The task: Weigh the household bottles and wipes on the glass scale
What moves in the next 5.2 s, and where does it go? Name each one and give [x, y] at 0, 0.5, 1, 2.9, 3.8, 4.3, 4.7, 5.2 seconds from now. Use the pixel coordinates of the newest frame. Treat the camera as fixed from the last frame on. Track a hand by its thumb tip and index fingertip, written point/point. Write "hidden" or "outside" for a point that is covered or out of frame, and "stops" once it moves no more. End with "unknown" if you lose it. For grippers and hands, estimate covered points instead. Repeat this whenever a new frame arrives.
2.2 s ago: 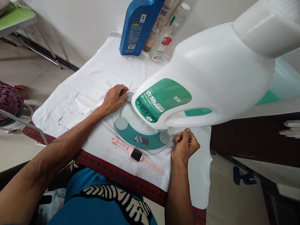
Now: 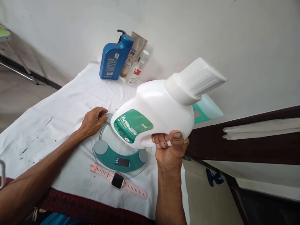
white detergent jug with green label: [159, 112] [236, 136] hidden [160, 84] stops
clear plastic water bottle: [138, 70] [138, 70] [138, 70] [134, 75] [131, 136] [132, 134] stops
right hand: [174, 127]/[169, 145] [265, 155]/[252, 176] unknown

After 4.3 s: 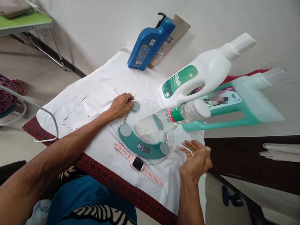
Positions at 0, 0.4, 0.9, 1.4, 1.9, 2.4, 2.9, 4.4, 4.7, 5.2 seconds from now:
clear plastic water bottle: [165, 119] [165, 119] [165, 119] [165, 119] [219, 117] [203, 107] [206, 91] stops
blue plastic oil bottle: [149, 45] [149, 45] [149, 45] [149, 45] [149, 45] [149, 45] [149, 45] [149, 50] [145, 54] [158, 52]
right hand: [209, 147]/[191, 142] [192, 143]/[178, 137] [189, 142]/[177, 137] [177, 140]/[200, 114] [200, 112]/[214, 109] [190, 104]/[201, 105] [189, 75]/[243, 57] [158, 29]/[157, 38] [152, 35]/[158, 42] [171, 34]/[184, 29]

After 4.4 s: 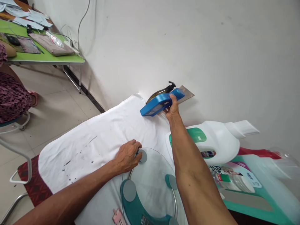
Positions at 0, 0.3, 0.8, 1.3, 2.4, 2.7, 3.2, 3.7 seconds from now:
blue plastic oil bottle: [161, 104] [157, 108] [172, 115] [194, 197] [203, 205] [203, 205] [203, 205] [197, 193]
right hand: [171, 93]/[168, 97] [166, 98]/[170, 102] [185, 108]/[198, 109] [220, 201]/[237, 198] outside outside outside [214, 202]/[218, 182]

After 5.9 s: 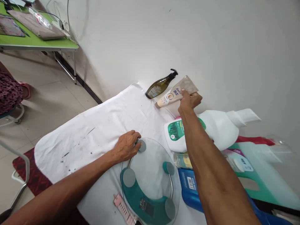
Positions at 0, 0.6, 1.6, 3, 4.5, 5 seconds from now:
beige Rejoice tube: hidden [207, 180] [209, 180] [218, 191] [195, 135] [196, 140]

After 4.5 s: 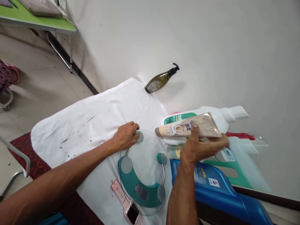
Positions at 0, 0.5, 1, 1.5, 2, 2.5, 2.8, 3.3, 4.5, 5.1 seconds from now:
dark green pump bottle: [159, 81] [159, 81] [158, 83] [192, 112] [191, 181] [187, 176] [188, 168] [188, 168] [181, 172] [218, 221]
right hand: [193, 123]/[215, 128] [158, 78]/[174, 77] [161, 71]/[161, 71] [204, 100]/[205, 101] [198, 178]/[196, 173] [209, 202]/[199, 179] [192, 201]/[181, 186] [184, 195]/[175, 183] [189, 172]/[188, 161] [236, 219]/[239, 212]

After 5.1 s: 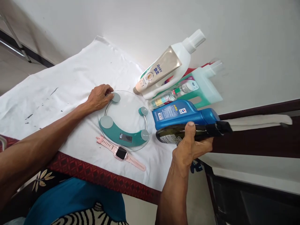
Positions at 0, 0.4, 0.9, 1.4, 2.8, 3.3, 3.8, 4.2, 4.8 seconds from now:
beige Rejoice tube: [158, 71] [158, 71] [158, 71] [158, 71] [170, 69] [164, 94] [169, 95] stops
left hand: [112, 95]/[112, 95] [112, 95]/[112, 94] [112, 94]/[112, 94] [120, 88]/[114, 89] [157, 101]/[153, 86] [148, 121]/[145, 103] [126, 90]/[122, 89] [120, 93]/[116, 92] [119, 91]/[116, 93]
right hand: [192, 121]/[197, 118] [183, 123]/[192, 126] [171, 137]/[181, 138] [158, 131]/[156, 131] [158, 130]/[156, 130] [158, 130]/[155, 131] [156, 131]/[155, 127] stops

